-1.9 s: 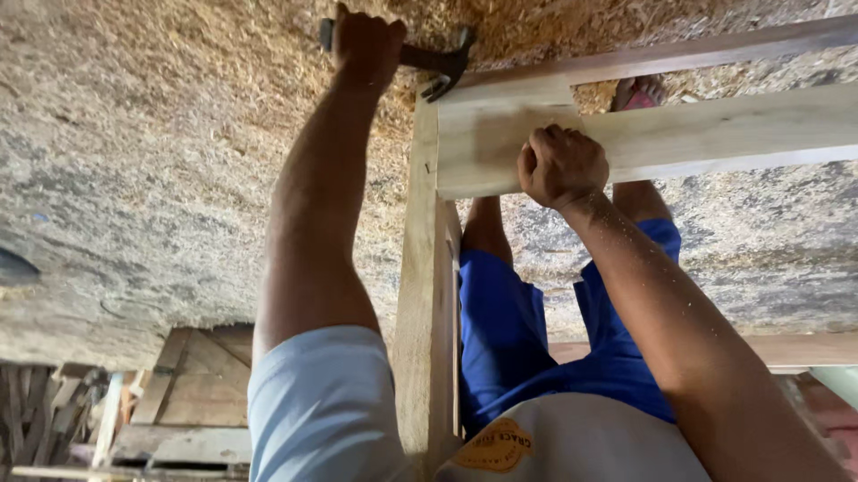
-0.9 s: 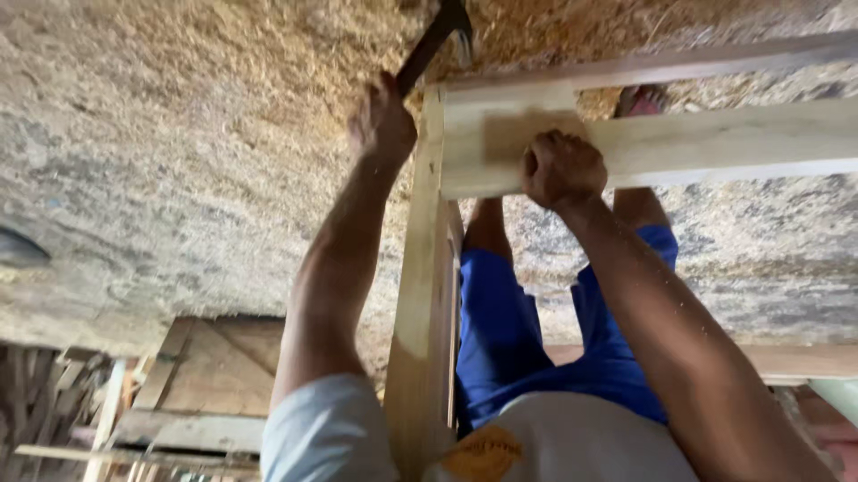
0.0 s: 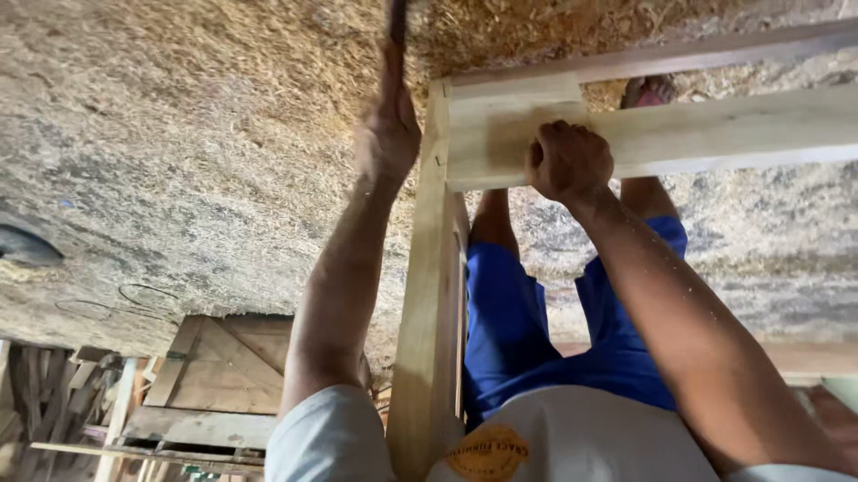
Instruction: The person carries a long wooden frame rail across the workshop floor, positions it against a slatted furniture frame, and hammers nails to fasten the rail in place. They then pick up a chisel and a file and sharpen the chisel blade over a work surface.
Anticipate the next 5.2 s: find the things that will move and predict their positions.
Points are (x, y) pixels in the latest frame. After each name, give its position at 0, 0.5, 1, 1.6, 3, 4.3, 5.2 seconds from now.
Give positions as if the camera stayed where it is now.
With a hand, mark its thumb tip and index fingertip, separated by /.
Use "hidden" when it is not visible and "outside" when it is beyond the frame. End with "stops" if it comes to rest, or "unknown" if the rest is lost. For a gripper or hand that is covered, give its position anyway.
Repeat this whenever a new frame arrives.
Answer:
claw hammer: (395, 33) (408, 84) (326, 124) outside hidden outside outside
left hand: (405, 89)/(391, 46) (395, 111)/(401, 57) (350, 118)/(330, 52) (846, 153)/(852, 92) unknown
right hand: (534, 145)/(545, 145) (527, 147)/(538, 145) (511, 133)/(510, 129) outside outside outside outside

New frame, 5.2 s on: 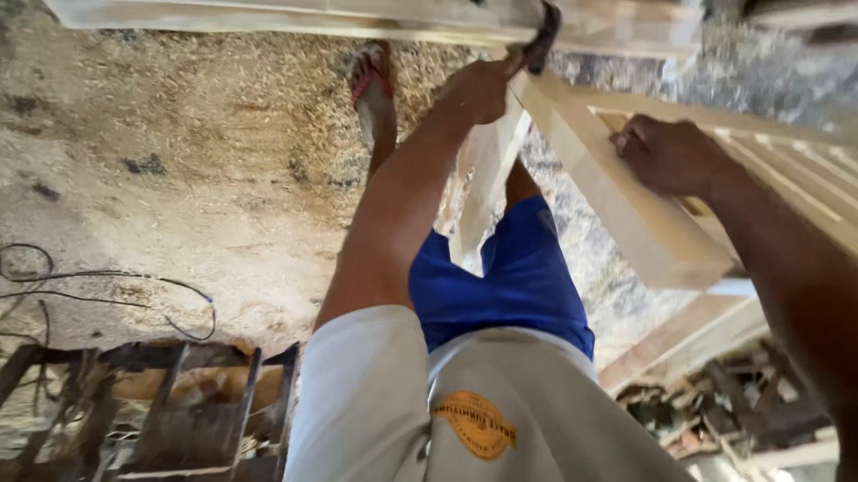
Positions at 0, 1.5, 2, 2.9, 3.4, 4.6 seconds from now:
claw hammer: (526, 56) (457, 157) (430, 140) (366, 128) (374, 129) (339, 131)
left hand: (495, 89)/(524, 35) (480, 177)/(473, 181) (454, 160)/(445, 160) (397, 141)/(392, 147) (404, 138)/(397, 144) (362, 131)/(367, 140)
right hand: (619, 144)/(635, 148) (596, 60)/(603, 52) (541, 52)/(557, 45) outside outside outside

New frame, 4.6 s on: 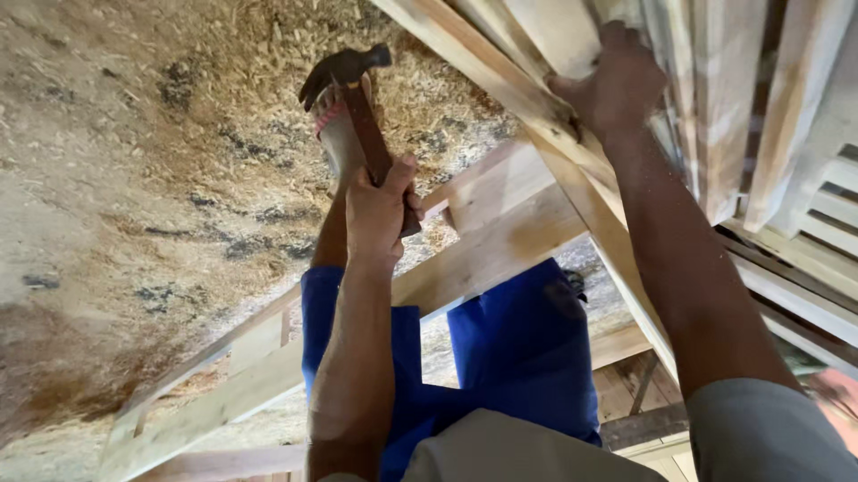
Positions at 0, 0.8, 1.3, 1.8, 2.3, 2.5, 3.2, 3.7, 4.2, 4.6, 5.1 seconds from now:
claw hammer: (369, 134) (384, 113) (383, 98) (338, 104) (280, 104) (283, 99) (350, 119) (328, 127) (297, 115) (317, 108) (325, 114)
pale wooden plank: (563, 33) outside outside outside outside outside hidden hidden hidden hidden hidden
wooden plank with dark knot: (469, 60) (469, 60) (469, 60) (461, 50) (513, 48) (625, 48) (745, 136) (729, 134) stops
left hand: (410, 159)/(399, 169) (433, 146)/(411, 157) (436, 138)/(416, 145) (397, 140)/(379, 153) (353, 148)/(345, 149) (364, 141)/(350, 140) (407, 147)/(388, 160) (380, 158)/(371, 167) (359, 155)/(345, 165) (372, 160)/(354, 159) (379, 163)/(362, 170)
right hand: (554, 83)/(601, 31) (856, 54)/outside unknown

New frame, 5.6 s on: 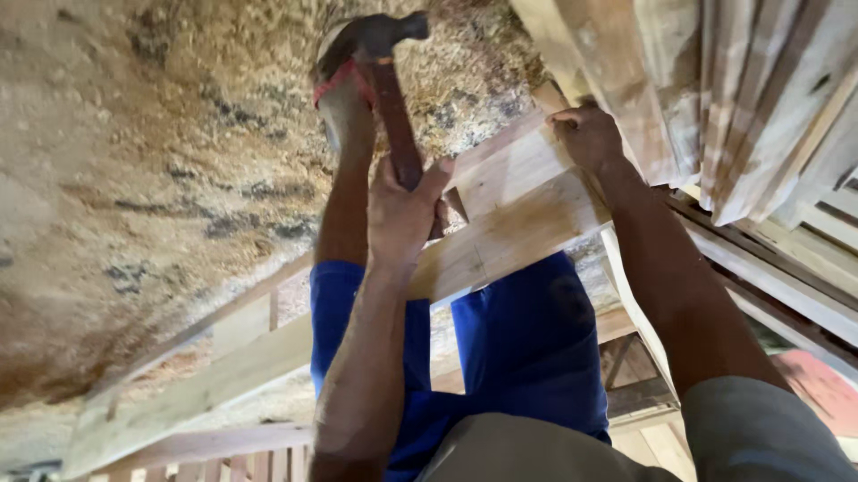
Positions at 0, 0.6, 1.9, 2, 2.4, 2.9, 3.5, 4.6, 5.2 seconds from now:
claw hammer: (393, 118) (431, 139) (515, 129) (508, 125) (509, 120) (469, 100) (520, 135) (521, 140) (454, 132)
left hand: (448, 162)/(426, 172) (473, 185)/(450, 187) (521, 164)/(500, 162) (521, 166)/(500, 161) (521, 166)/(503, 165) (499, 147)/(478, 152) (526, 171)/(505, 175) (525, 178)/(504, 178) (480, 173)/(460, 179)
right hand: (554, 124)/(553, 123) (561, 109)/(560, 103) (548, 117)/(549, 115) (545, 117)/(549, 114) (594, 162)/(601, 160) (594, 186)/(602, 174) (593, 175)/(594, 175) (685, 143)/(688, 123) (630, 173)/(639, 166)

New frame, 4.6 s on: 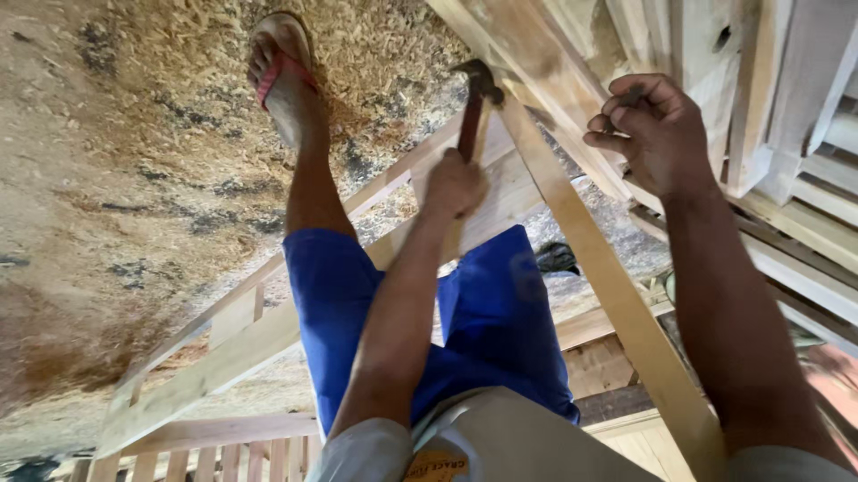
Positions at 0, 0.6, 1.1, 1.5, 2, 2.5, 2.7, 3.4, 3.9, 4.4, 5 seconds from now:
claw hammer: (471, 123) (392, 119) (416, 168) (447, 153) (469, 168) (485, 184) (431, 143) (457, 160) (482, 185) (455, 154) (475, 182)
metal nail: hidden (563, 161) (554, 155) (547, 150) (539, 153) (540, 161) (542, 158) (542, 158) (542, 158) (542, 158) hidden
left hand: (477, 162)/(458, 163) (421, 159)/(405, 166) (433, 213)/(416, 219) (454, 217)/(440, 211) (475, 223)/(461, 225) (479, 236)/(460, 233) (445, 203)/(425, 201) (461, 223)/(444, 216) (465, 221)/(450, 216) (462, 220)/(449, 218) (471, 226)/(454, 224)
right hand: (615, 114)/(615, 92) (569, 149)/(578, 142) (600, 177)/(596, 162) (546, 164)/(547, 158) (542, 167)/(543, 161) (547, 167)/(542, 162) (574, 160)/(573, 156) (589, 169)/(579, 160) (578, 167)/(576, 156) (570, 177)/(568, 167) (568, 170)/(566, 166)

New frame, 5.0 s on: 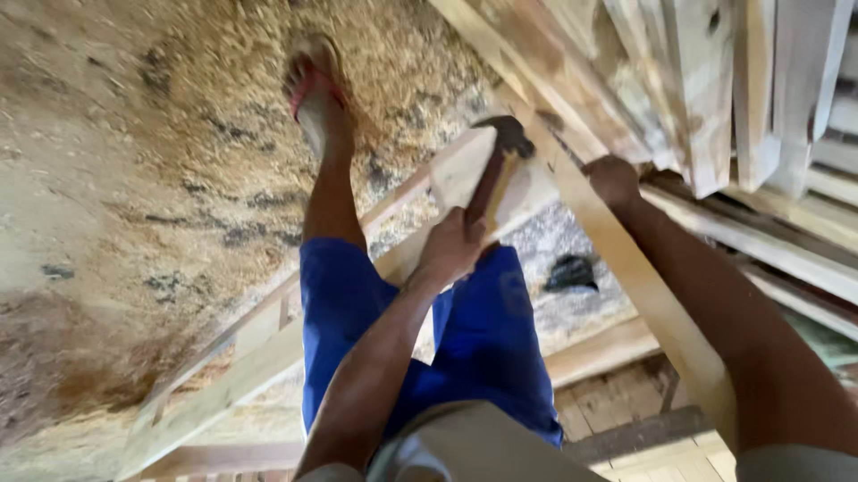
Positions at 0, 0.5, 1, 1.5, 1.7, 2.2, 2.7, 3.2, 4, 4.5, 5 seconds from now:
claw hammer: (491, 181) (509, 197) (210, 259) (276, 400) (140, 331) outside outside outside outside stops
left hand: (488, 222)/(472, 223) (499, 227)/(483, 229) (253, 276)/(242, 264) (297, 382)/(298, 398) (199, 334)/(213, 338) (3, 375)/(7, 350) (52, 455)/(78, 433) outside unknown
right hand: (580, 173)/(578, 170) (578, 166)/(578, 162) (512, 138)/(520, 118) (427, 217)/(423, 165) (462, 210)/(487, 148) outside unknown

